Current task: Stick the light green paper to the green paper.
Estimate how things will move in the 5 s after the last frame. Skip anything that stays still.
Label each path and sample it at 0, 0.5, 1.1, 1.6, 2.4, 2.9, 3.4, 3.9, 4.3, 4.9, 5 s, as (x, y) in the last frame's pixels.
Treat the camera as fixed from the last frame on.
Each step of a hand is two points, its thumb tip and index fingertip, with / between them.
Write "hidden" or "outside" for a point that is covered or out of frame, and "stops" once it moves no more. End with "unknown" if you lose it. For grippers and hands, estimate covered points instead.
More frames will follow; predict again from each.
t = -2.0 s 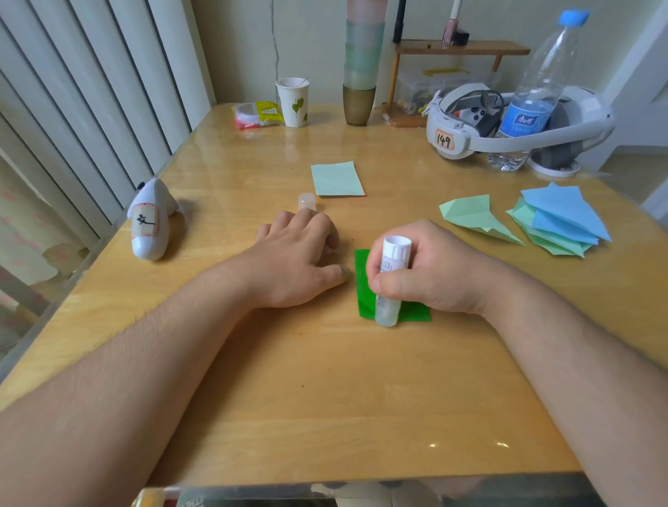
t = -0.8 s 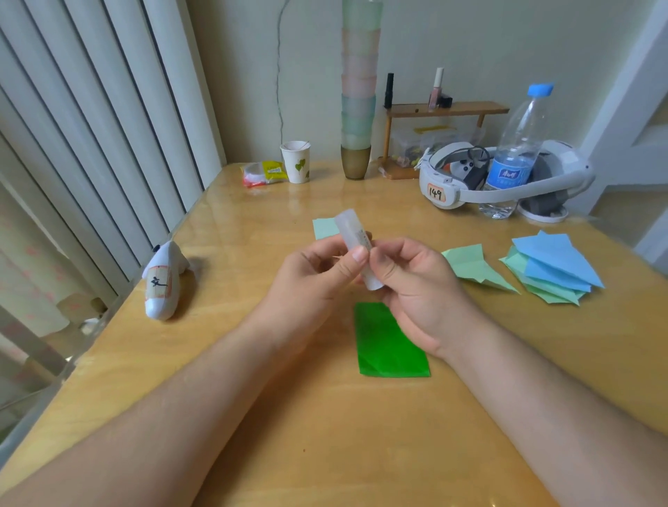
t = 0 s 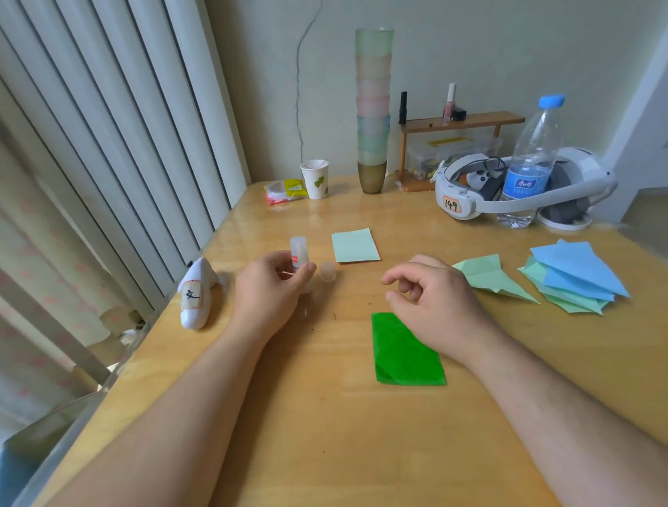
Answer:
creased light green paper: (488, 276) (488, 276) (488, 276) (444, 255) (409, 319) (418, 324) (401, 281) (404, 306) (403, 310) (407, 329) (407, 331)
left hand: (312, 261)/(305, 265) (315, 273)/(305, 274) (340, 267)/(309, 228) (385, 292)/(388, 264) (399, 302)/(393, 320) (408, 307)/(397, 321) (394, 294)/(388, 283) (390, 324)/(365, 293) (384, 323)/(379, 307) (388, 361)/(391, 328) (387, 362)/(390, 331)
right hand: (391, 295)/(382, 286) (391, 295)/(381, 289) (482, 278)/(460, 243) (461, 234)/(454, 232) (392, 273)/(393, 267) (415, 258)/(421, 275) (410, 296)/(399, 284) (413, 326)/(446, 300) (418, 337)/(415, 309) (424, 356)/(414, 302) (425, 361)/(416, 316)

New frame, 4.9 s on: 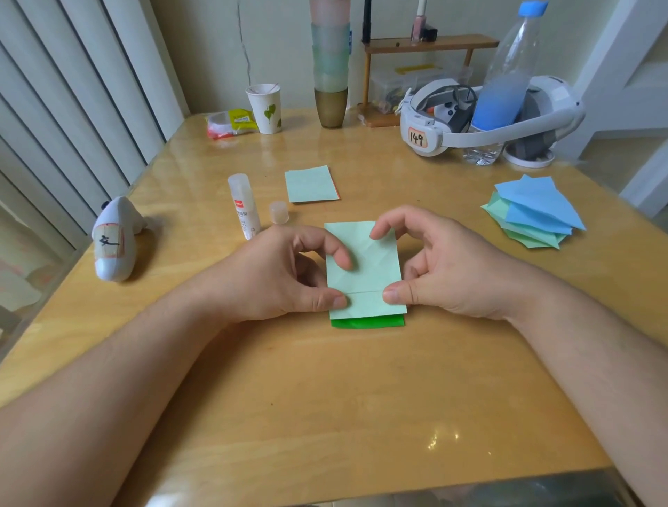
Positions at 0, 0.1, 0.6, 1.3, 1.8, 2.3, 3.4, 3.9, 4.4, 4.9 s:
left hand: (344, 304)/(348, 269) (344, 306)/(347, 273) (345, 310)/(348, 277) (346, 316)/(352, 279) (348, 317)/(354, 277) (359, 324)/(354, 280) (357, 325)/(343, 285) (353, 327)/(341, 276) (372, 318)/(377, 200) (348, 314)/(335, 274)
right hand: (383, 298)/(373, 240) (384, 303)/(375, 254) (383, 312)/(370, 270) (380, 316)/(366, 272) (379, 316)/(365, 272) (379, 317)/(363, 273) (380, 325)/(369, 285) (375, 316)/(349, 210) (366, 318)/(349, 204) (373, 315)/(370, 254)

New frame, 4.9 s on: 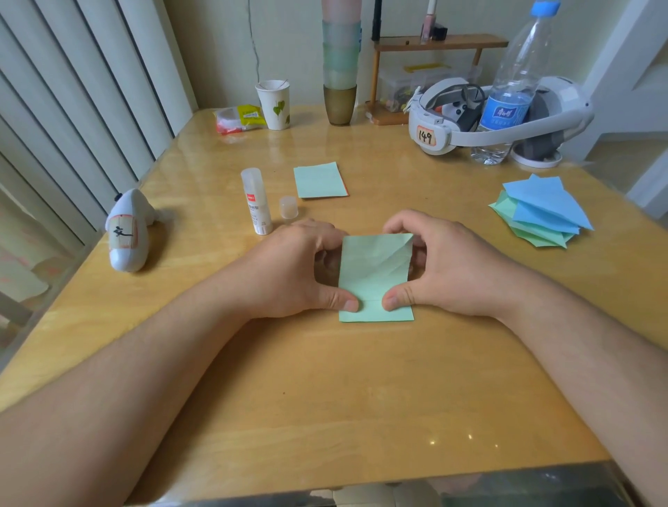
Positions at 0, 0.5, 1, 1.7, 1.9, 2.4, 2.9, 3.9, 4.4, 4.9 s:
left hand: (358, 308)/(346, 268) (361, 297)/(342, 288) (356, 296)/(348, 288) (359, 296)/(340, 281) (367, 296)/(361, 278) (354, 293)/(351, 271) (370, 289)/(374, 263) (363, 279)/(368, 260) (361, 274)/(368, 254) (354, 268)/(361, 250)
right hand: (382, 309)/(380, 249) (377, 300)/(383, 260) (378, 294)/(380, 265) (380, 294)/(394, 281) (367, 297)/(382, 280) (379, 288)/(391, 273) (364, 286)/(381, 272) (370, 279)/(382, 265) (368, 275)/(376, 262) (378, 266)/(390, 256)

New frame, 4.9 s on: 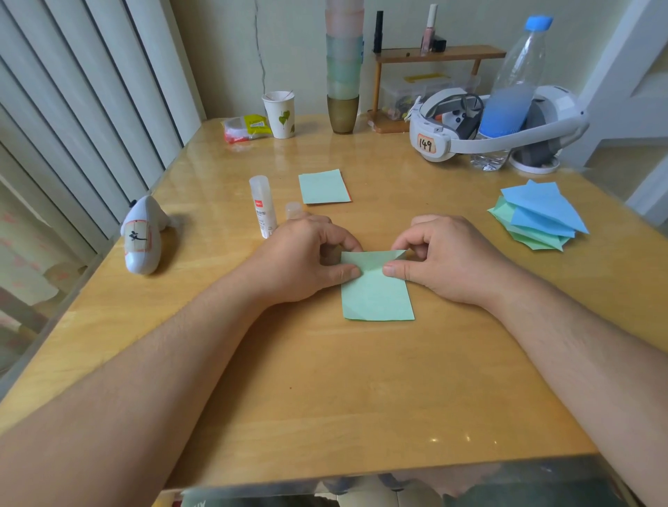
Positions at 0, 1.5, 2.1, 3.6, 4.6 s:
left hand: (357, 270)/(364, 253) (366, 262)/(363, 251) (363, 257)/(355, 253) (357, 245)/(350, 247) (354, 244)/(354, 240)
right hand: (380, 268)/(392, 259) (363, 260)/(376, 258) (363, 255)/(381, 256) (377, 243)/(380, 235) (382, 246)/(386, 239)

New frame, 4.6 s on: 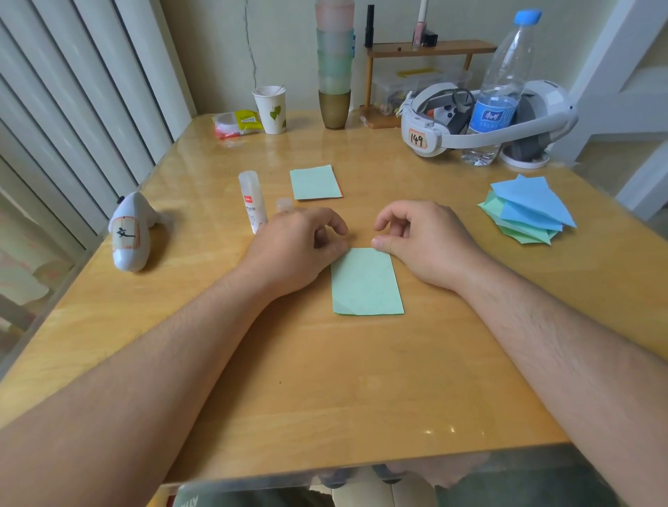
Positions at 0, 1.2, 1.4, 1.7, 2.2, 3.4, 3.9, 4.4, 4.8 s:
bright green paper: hidden hidden hidden (346, 309) hidden (383, 229) (376, 213) hidden hidden
creased light green paper: (365, 281) (366, 280) (367, 280) (367, 280) (370, 279) (353, 224) (344, 195) (365, 198) (369, 197)
left hand: (345, 239)/(344, 235) (338, 326)/(354, 284) (337, 315)/(345, 297) (341, 299)/(347, 293) (350, 296)/(347, 272) (370, 246)/(371, 226) (355, 238)/(361, 228) (319, 218)/(348, 200) (363, 259)/(360, 190)
right hand: (373, 241)/(377, 234) (380, 278)/(371, 242) (389, 264)/(373, 240) (390, 260)/(374, 239) (385, 260)/(370, 242) (395, 198)/(384, 201) (392, 199)/(385, 194) (380, 224)/(378, 203) (386, 224)/(387, 179)

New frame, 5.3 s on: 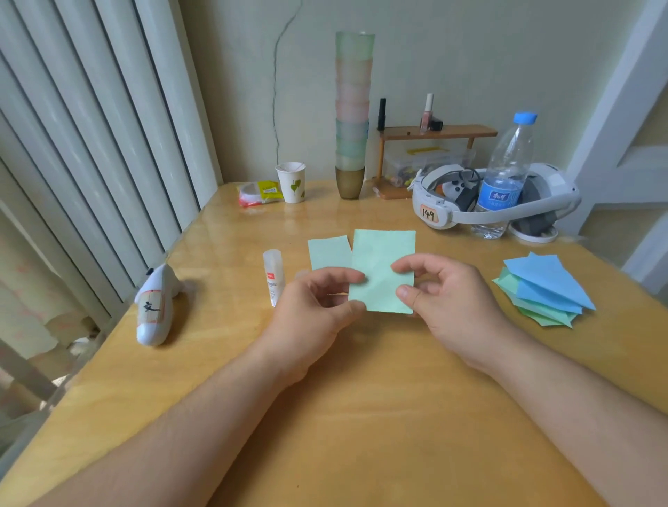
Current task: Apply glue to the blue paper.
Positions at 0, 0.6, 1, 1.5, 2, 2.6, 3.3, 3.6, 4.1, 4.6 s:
creased light green paper: (383, 271) (327, 236) (342, 262) stops
light blue paper: (550, 278) (550, 278) (550, 278) (550, 278) (508, 244) (405, 346) (404, 354) (400, 344) (398, 345) (400, 338)
left hand: (365, 303)/(365, 279) (340, 301)/(359, 286) (351, 313)/(368, 304) (387, 336)/(381, 330) (388, 278)/(394, 275) (396, 330)/(379, 267) (389, 347)/(381, 338) (389, 372)/(389, 342) (380, 321)/(378, 297) (385, 315)/(390, 277)
right hand: (396, 286)/(393, 267) (350, 249)/(337, 239) (372, 257)/(364, 252) (547, 290)/(546, 263) (521, 240)/(524, 240) (386, 323)/(378, 307) (383, 327)/(384, 328) (408, 374)/(421, 343) (424, 301)/(401, 311) (395, 312)/(400, 309)

